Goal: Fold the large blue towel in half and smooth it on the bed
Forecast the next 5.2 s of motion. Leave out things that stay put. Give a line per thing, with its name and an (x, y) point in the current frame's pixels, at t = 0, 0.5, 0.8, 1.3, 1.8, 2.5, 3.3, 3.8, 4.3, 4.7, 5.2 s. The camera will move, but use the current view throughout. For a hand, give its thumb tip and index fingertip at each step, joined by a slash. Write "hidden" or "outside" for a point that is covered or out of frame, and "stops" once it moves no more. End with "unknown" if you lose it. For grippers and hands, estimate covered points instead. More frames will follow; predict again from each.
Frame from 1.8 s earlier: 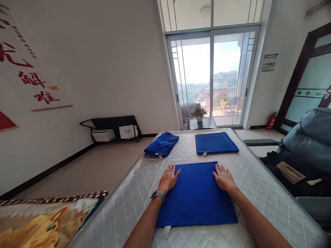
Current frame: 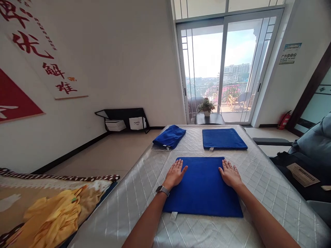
left hand: (186, 168)/(183, 161) (187, 169)/(182, 161) (187, 169)/(182, 161) (189, 169)/(182, 160) (233, 179)/(229, 168) (189, 176)/(182, 167) (181, 175)/(176, 166) (199, 189)/(198, 172) (233, 188)/(231, 175) (204, 185)/(201, 173) (184, 183)/(179, 172)
right hand: (220, 169)/(223, 161) (220, 169)/(223, 161) (222, 174)/(225, 165) (221, 178)/(224, 168) (226, 182)/(223, 170) unknown

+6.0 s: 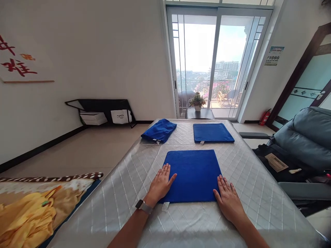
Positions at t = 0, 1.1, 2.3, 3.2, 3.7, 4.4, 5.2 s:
left hand: (177, 176)/(172, 165) (180, 191)/(177, 175) (230, 216)/(223, 191) (166, 212)/(160, 194) (176, 202)/(173, 188) (219, 176)/(214, 165) (174, 176)/(169, 166)
right hand: (214, 191)/(218, 179) (215, 192)/(218, 179) (222, 210)/(219, 195) (220, 208)/(222, 192) (222, 193)/(220, 180) (216, 173)/(213, 164) (215, 171)/(214, 162)

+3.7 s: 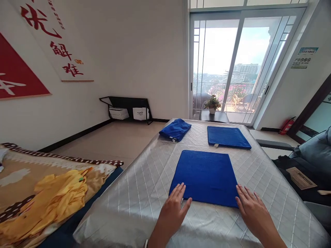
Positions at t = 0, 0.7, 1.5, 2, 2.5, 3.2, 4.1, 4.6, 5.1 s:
left hand: (191, 199)/(188, 185) (234, 181)/(229, 169) (188, 174)/(183, 163) (186, 174)/(182, 164) (191, 173)/(184, 163) (231, 170)/(226, 161) (187, 160)/(182, 153) (187, 159)/(181, 153) (189, 158)/(184, 152)
right hand: (237, 199)/(235, 186) (230, 177)/(227, 169) (229, 175)/(228, 166) (229, 174)/(229, 166) (227, 169)/(229, 161) (228, 171)/(228, 162) unknown

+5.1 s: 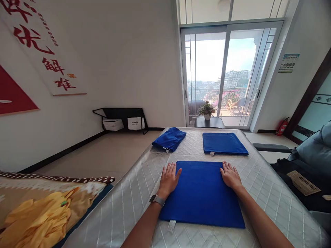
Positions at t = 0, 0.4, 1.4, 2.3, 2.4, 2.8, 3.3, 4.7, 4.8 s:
left hand: (182, 171)/(178, 164) (227, 208)/(227, 189) (193, 167)/(189, 161) (186, 167)/(181, 160) (186, 167)/(181, 160) (186, 167)/(181, 161) (229, 168)/(226, 161) (188, 167)/(182, 161) (187, 168)/(182, 161)

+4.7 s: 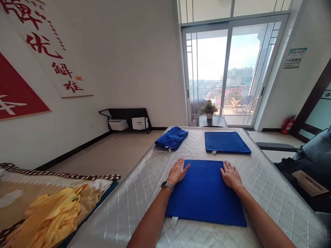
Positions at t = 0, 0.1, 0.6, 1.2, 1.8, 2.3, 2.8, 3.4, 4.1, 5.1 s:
left hand: (189, 166)/(184, 160) (189, 166)/(184, 160) (189, 166)/(184, 160) (189, 166)/(184, 160) (202, 167)/(197, 160) (218, 180)/(213, 170) (187, 179)/(181, 170) (186, 179)/(181, 170) (186, 180)/(181, 169) (232, 194)/(227, 179)

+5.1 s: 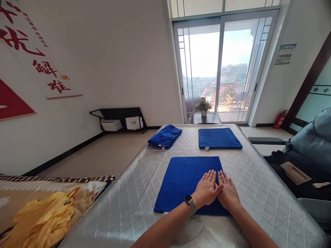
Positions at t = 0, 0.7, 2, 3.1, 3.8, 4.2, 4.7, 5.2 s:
left hand: (221, 187)/(218, 173) (178, 182)/(173, 171) (181, 187)/(176, 174) (174, 195)/(169, 180) (229, 210)/(224, 188) (198, 205)/(194, 187) (173, 204)/(168, 189) (173, 205)/(167, 189)
right hand: (217, 185)/(218, 174) (215, 184)/(219, 173) (216, 192)/(221, 180) (217, 193)/(221, 181) (221, 209)/(219, 193) (218, 205)/(220, 191) (217, 203)/(221, 190) (216, 189)/(218, 179)

